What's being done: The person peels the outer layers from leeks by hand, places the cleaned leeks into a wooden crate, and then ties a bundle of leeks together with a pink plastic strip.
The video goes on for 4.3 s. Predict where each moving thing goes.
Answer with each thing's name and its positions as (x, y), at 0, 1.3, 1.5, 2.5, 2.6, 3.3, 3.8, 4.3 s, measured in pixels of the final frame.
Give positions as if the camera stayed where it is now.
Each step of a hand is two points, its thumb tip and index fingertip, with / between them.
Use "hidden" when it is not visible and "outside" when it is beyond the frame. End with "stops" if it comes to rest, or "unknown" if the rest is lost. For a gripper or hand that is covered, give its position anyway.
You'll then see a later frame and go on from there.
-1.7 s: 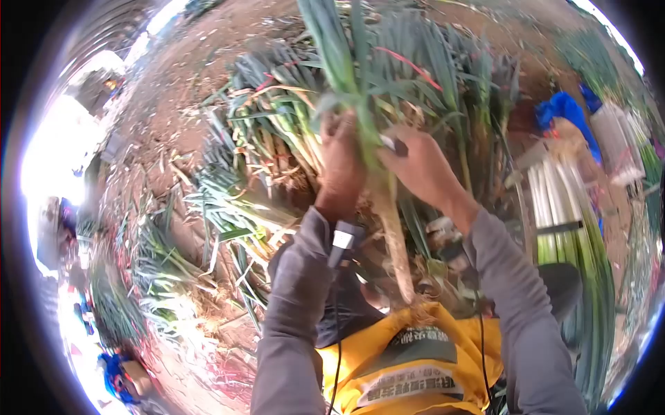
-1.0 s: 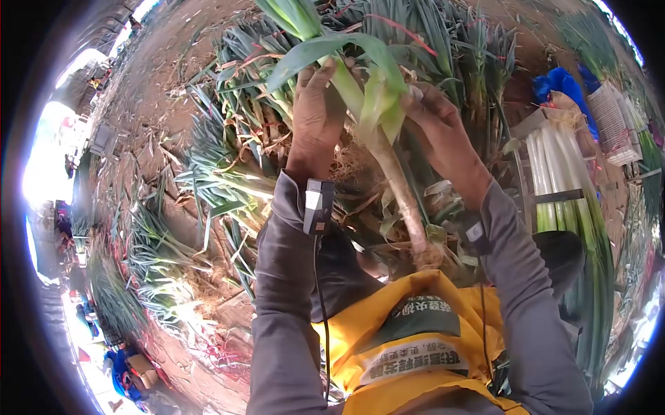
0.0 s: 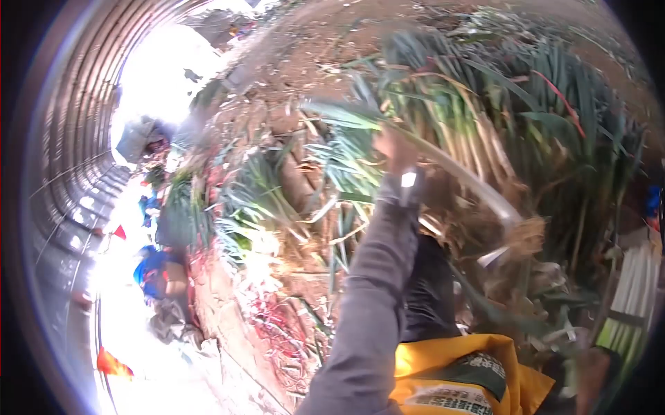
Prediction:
leek with long white stalk: (426, 148) (457, 147) (473, 154) (601, 184) (617, 200) hidden hidden hidden
left hand: (383, 118)/(387, 120) (398, 111)/(407, 121) (409, 105)/(420, 109) (586, 156)/(592, 163) (605, 181)/(613, 186) (612, 232)/(609, 236) (606, 246)/(603, 249) (610, 269)/(606, 271)
right hand: (565, 356)/(570, 357) (595, 312)/(601, 301) (549, 298)/(563, 272) (621, 219)/(618, 193) (629, 216)/(627, 194) unknown

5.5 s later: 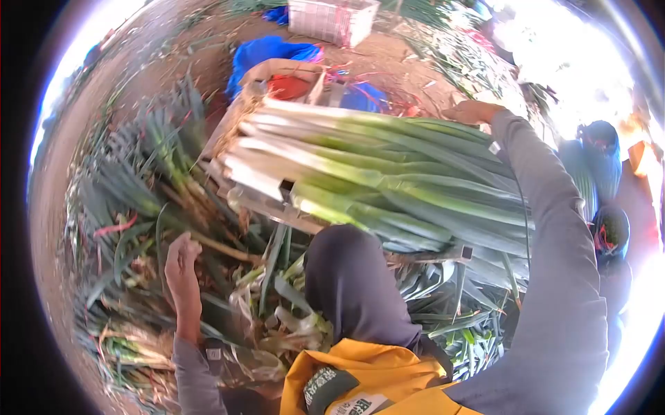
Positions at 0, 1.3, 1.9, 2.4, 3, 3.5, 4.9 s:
leek with curved stalk: hidden hidden (113, 360) (125, 358) (144, 399) (133, 409) (136, 414)
left hand: (191, 248)/(191, 237) (309, 136)/(309, 115) (129, 299)/(134, 284) (129, 406)/(127, 398) (150, 365)/(157, 361) (118, 363)/(120, 349) (104, 381)/(103, 364)
right hand: (441, 114)/(448, 116) (468, 145)/(463, 139) (176, 264)/(181, 252) (161, 353)/(158, 333) (193, 391)/(194, 381) (218, 386)/(197, 365) (256, 367)/(255, 367)

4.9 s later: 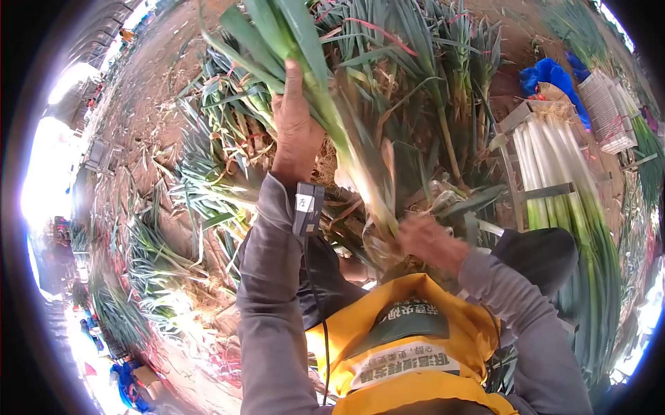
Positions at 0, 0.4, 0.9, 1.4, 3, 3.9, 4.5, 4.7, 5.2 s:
leek with curved stalk: (330, 119) (331, 114) (322, 113) (274, 116) (280, 97) (348, 88) (238, 89) (273, 81) (393, 56)
left hand: (290, 62)/(307, 62) (303, 64)/(298, 54) (293, 66)/(297, 60) (231, 72)/(231, 72) (249, 89)/(252, 84) (343, 77)/(347, 65) (188, 105)/(198, 98) (237, 80)/(250, 76) (342, 73)/(358, 70)
right hand: (409, 242)/(409, 241) (356, 154)/(357, 120) (350, 96)/(351, 94) (422, 231)/(423, 221) (371, 173)/(372, 163) (388, 51)/(384, 59) (405, 201)/(418, 189) (361, 113)/(356, 107) (440, 69)/(430, 65)

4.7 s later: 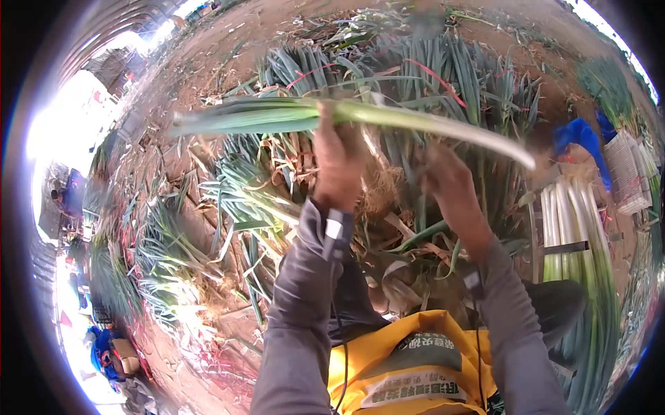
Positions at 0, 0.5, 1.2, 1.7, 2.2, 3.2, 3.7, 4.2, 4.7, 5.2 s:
leek with curved stalk: (359, 111) (464, 114) hidden (605, 272) (597, 247) hidden hidden hidden hidden hidden
leek with dirty tan stalk: hidden hidden hidden hidden hidden (357, 129) (412, 141) (464, 149) (414, 152) (483, 167)
left hand: (328, 100)/(340, 100) (422, 121)/(434, 120) (450, 155)/(455, 163) (481, 182)/(482, 187) (500, 194)/(498, 198) (413, 165)/(422, 173) (379, 154)/(388, 157) (437, 99)/(445, 99) (392, 103)/(396, 96) (470, 207)/(476, 198)
right hand: (434, 160)/(427, 153) (502, 135)/(494, 129) unknown

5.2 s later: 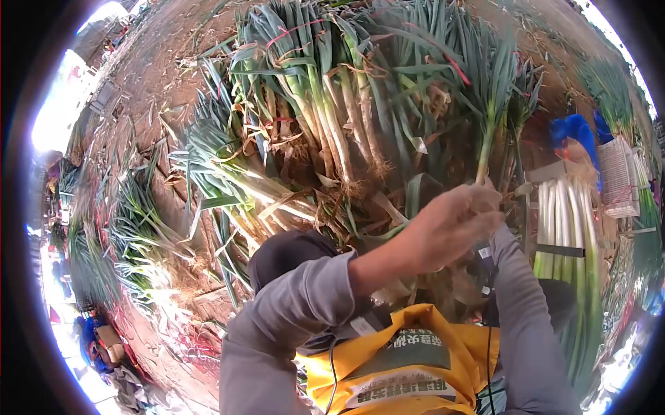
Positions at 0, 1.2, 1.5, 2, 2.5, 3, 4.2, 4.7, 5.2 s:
leek with dirty tan stalk: (485, 150) (489, 166) stops
leek with dry brown skin: (364, 88) (422, 116) (445, 175) (576, 172) (486, 133) stops
thick leafy leek: (348, 104) (348, 104) (348, 104) (348, 104) (348, 104) (377, 124) (474, 171) (448, 159) (452, 135)
left hand: (498, 217)/(500, 202) (418, 146)/(420, 154) (408, 113)/(431, 126) (572, 103)/(567, 105) (300, 85)/(305, 87) (300, 89)/(303, 84) (445, 76)/(461, 74) (400, 62)/(397, 52) (418, 85)/(418, 69)
right hand: (472, 179)/(474, 173) (462, 186)/(461, 198) (509, 288)/(504, 278) (562, 317)/(561, 306) (403, 181)/(408, 169) (387, 159)/(386, 170) (457, 143)/(463, 132) (445, 254)/(449, 240) (430, 157)/(446, 118)

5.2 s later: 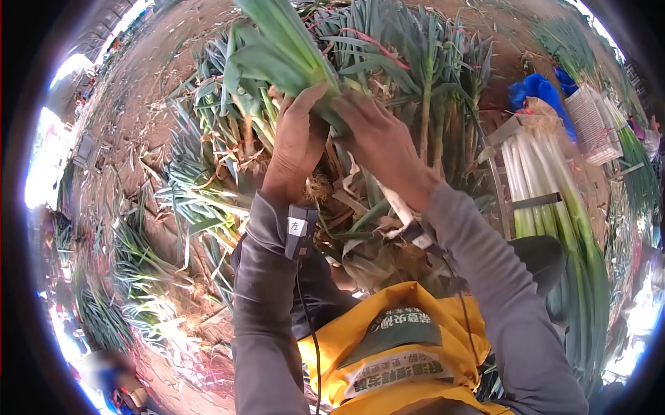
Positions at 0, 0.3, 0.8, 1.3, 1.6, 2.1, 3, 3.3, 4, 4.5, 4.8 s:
thick leafy leek: (338, 109) (341, 129) (278, 125) (331, 141) (313, 149) (271, 133) (274, 136) (230, 139) (238, 175) (239, 155) (247, 165)
left hand: (317, 81)/(320, 69) (312, 85)/(319, 77) (258, 78)/(263, 70) (303, 85)/(319, 82) (296, 80)/(309, 80) (246, 78)/(259, 78) (253, 80)/(273, 79) (233, 71)/(268, 66) (154, 110)/(196, 80) (162, 127)/(179, 116) (190, 142)/(194, 139)
right hand: (342, 135)/(343, 99) (343, 107)/(341, 99) (412, 265)/(413, 262) (331, 112)/(332, 104) (321, 148)/(328, 134) (432, 267)/(430, 259) (353, 154)/(352, 149) (343, 145)/(340, 157) (409, 270)/(411, 268) (375, 231)/(369, 217) (385, 246)/(386, 256)

